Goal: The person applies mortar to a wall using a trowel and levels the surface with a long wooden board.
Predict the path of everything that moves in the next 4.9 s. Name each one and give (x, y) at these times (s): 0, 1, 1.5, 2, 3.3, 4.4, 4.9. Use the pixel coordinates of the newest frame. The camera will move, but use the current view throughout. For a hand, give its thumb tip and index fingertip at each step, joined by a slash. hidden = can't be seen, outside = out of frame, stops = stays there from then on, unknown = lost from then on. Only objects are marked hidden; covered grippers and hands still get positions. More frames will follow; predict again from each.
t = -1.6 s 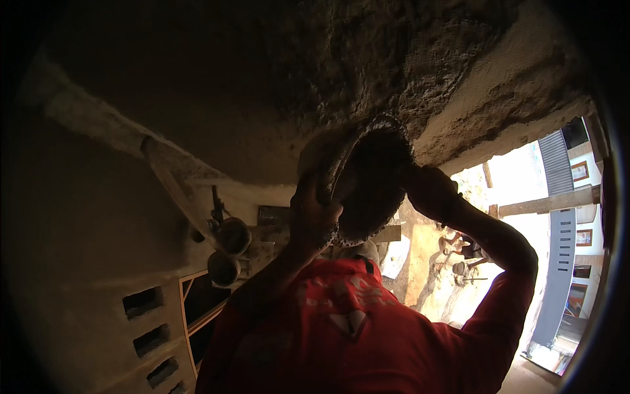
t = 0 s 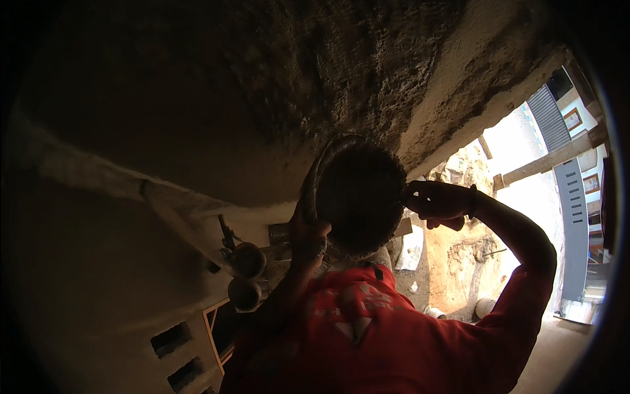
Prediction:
mortar-coated bucket: (354, 195) (347, 196) (344, 200) (348, 196) (390, 174) (407, 176) (395, 172)
wooden-handled trowel: (392, 201) (365, 184) (359, 187) (359, 193) (409, 172) (467, 174) (412, 166)
left hand: (328, 229)/(312, 192) (321, 223)/(314, 191) (317, 227)/(309, 195) (314, 219)/(309, 186) (349, 208)/(341, 164) (383, 208)/(366, 170) (381, 213)/(357, 170)
right hand: (409, 205)/(406, 200) (393, 197)/(385, 175) (384, 207)/(374, 185) (378, 222)/(369, 203) (458, 193)/(452, 180) (499, 162)/(488, 148) (430, 173)/(428, 166)

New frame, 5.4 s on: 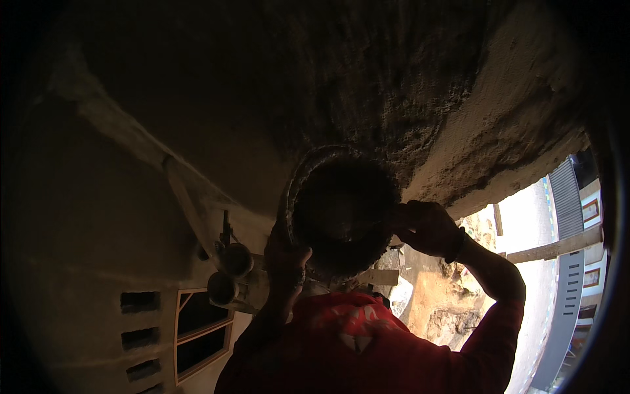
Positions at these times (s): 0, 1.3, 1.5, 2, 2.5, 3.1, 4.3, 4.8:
mortar-coated bucket: (341, 210) (323, 222) (309, 216) (263, 199) (269, 198) (261, 194) (256, 193) (227, 184)
wooden-handled trowel: (369, 223) (360, 237) (337, 240) (283, 225) (290, 217) (274, 214) (285, 199) (247, 187)
left hand: (307, 251)/(291, 216) (303, 258)/(288, 225) (296, 253)/(277, 232) (245, 233)/(234, 212) (255, 234)/(239, 212) (252, 231)/(232, 210) (239, 229)/(221, 202) (214, 228)/(197, 203)
right hand: (400, 231)/(390, 221) (377, 236)/(377, 234) (352, 240)/(346, 233) (307, 241)/(297, 226) (307, 234)/(301, 227) (291, 235)/(288, 224) (305, 209)/(300, 204) (286, 193)/(280, 176)

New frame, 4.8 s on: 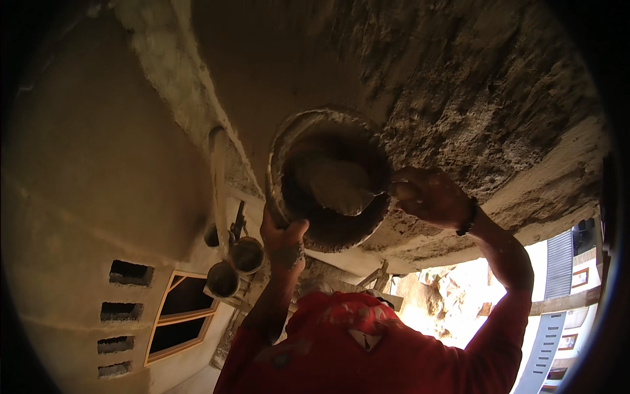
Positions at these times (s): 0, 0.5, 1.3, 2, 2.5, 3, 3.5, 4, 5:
mortar-coated bucket: (330, 179) (313, 185) (311, 182) (282, 173) (292, 176) (295, 176) (310, 177) (305, 169) (279, 161)
wooden-handled trowel: (352, 188) (397, 123) (338, 199) (307, 171) (302, 164) (320, 140) (321, 137) (321, 134) (297, 158)
left hand: (303, 225)/(279, 191) (293, 225)/(279, 203) (296, 224)/(277, 205) (263, 215)/(252, 198) (273, 215)/(258, 193) (279, 217)/(253, 193) (292, 222)/(266, 194) (281, 214)/(256, 183) (258, 210)/(237, 189)
right hand: (398, 204)/(392, 186) (471, 110)/(462, 102) (368, 219)/(361, 212) (348, 170)/(329, 167) (342, 187)/(334, 185) (362, 179)/(357, 174) (347, 177)/(335, 158) (353, 160)/(342, 147) (361, 172)/(351, 146)

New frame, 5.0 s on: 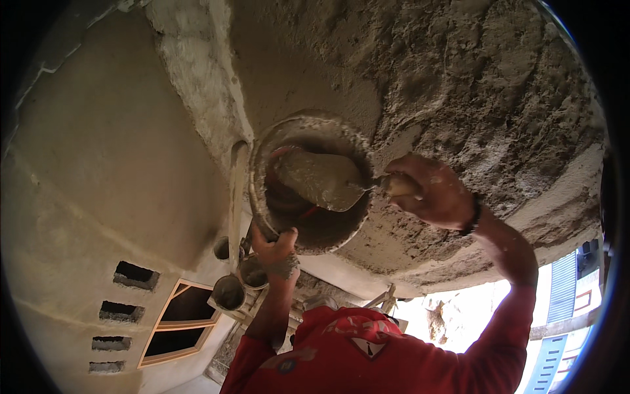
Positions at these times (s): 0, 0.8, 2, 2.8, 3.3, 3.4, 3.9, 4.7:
mortar-coated bucket: (312, 182) (316, 208) (302, 193) (311, 197) (315, 198) (315, 198) (307, 191) (292, 187)
wooden-handled trowel: (335, 181) (489, 126) (322, 230) (331, 152) (340, 217) (346, 209) (340, 186) (345, 164)
left hand: (289, 228)/(268, 206) (302, 249)/(280, 228) (283, 237)/(267, 216) (292, 234)/(273, 209) (299, 238)/(277, 216) (299, 237)/(277, 215) (300, 234)/(279, 219) (291, 233)/(267, 220)
right hand: (393, 198)/(386, 173) (487, 145)/(483, 134) (351, 232)/(337, 220) (384, 179)/(373, 165) (389, 232)/(373, 223) (398, 219)/(382, 211) (386, 231)/(376, 209) (355, 221)/(360, 195)

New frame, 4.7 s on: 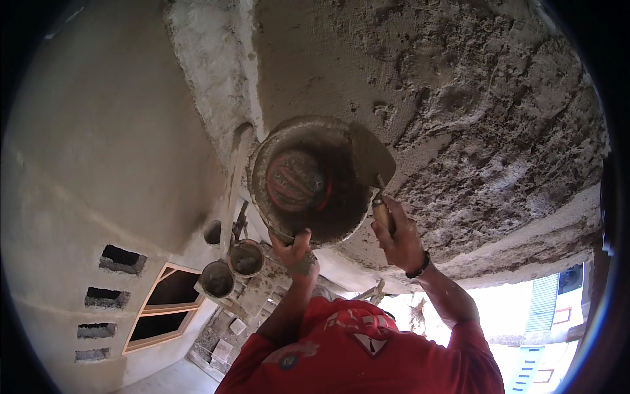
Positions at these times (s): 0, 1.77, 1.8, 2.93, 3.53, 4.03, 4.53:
mortar-coated bucket: (311, 181) (332, 189) (333, 189) (346, 188) (323, 192) (294, 225) (280, 246)
wooden-handled trowel: (373, 164) (356, 175) (358, 185) (366, 195) (332, 215) (323, 185) (492, 20)
left hand: (307, 231)/(280, 214) (306, 231)/(285, 200) (306, 231)/(284, 200) (317, 225)/(309, 186) (294, 233)/(278, 207) (274, 261)/(253, 238) (266, 283)/(250, 266)
right hand: (378, 224)/(385, 198) (383, 203)/(376, 193) (380, 206)/(372, 197) (401, 189)/(396, 189) (389, 239)/(377, 227) (453, 232)/(453, 181) (532, 94)/(521, 69)

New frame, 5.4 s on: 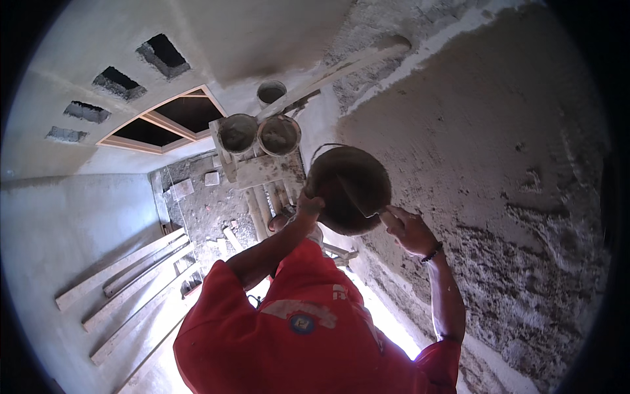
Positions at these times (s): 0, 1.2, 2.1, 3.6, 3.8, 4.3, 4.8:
mortar-coated bucket: (348, 189) (286, 195) (282, 188) stops
wooden-handled trowel: (362, 202) (293, 141) (293, 141) (293, 141) hidden hidden hidden
long wooden board: (330, 77) (330, 77) (330, 77) (385, 81) (404, 155) (376, 218) (374, 193)
left hand: (322, 200)/(316, 188) (272, 206)/(268, 203) (286, 164)/(270, 155) (386, 0)/outside (436, 57)/(406, 20) (381, 115)/(375, 110) (364, 97)/(362, 99)
right hand: (391, 225)/(389, 208) (361, 278)/(363, 276) (362, 289)/(364, 286) (359, 250)/(359, 245) (351, 239)/(341, 236) (367, 285)/(369, 274) (376, 245)/(374, 242)

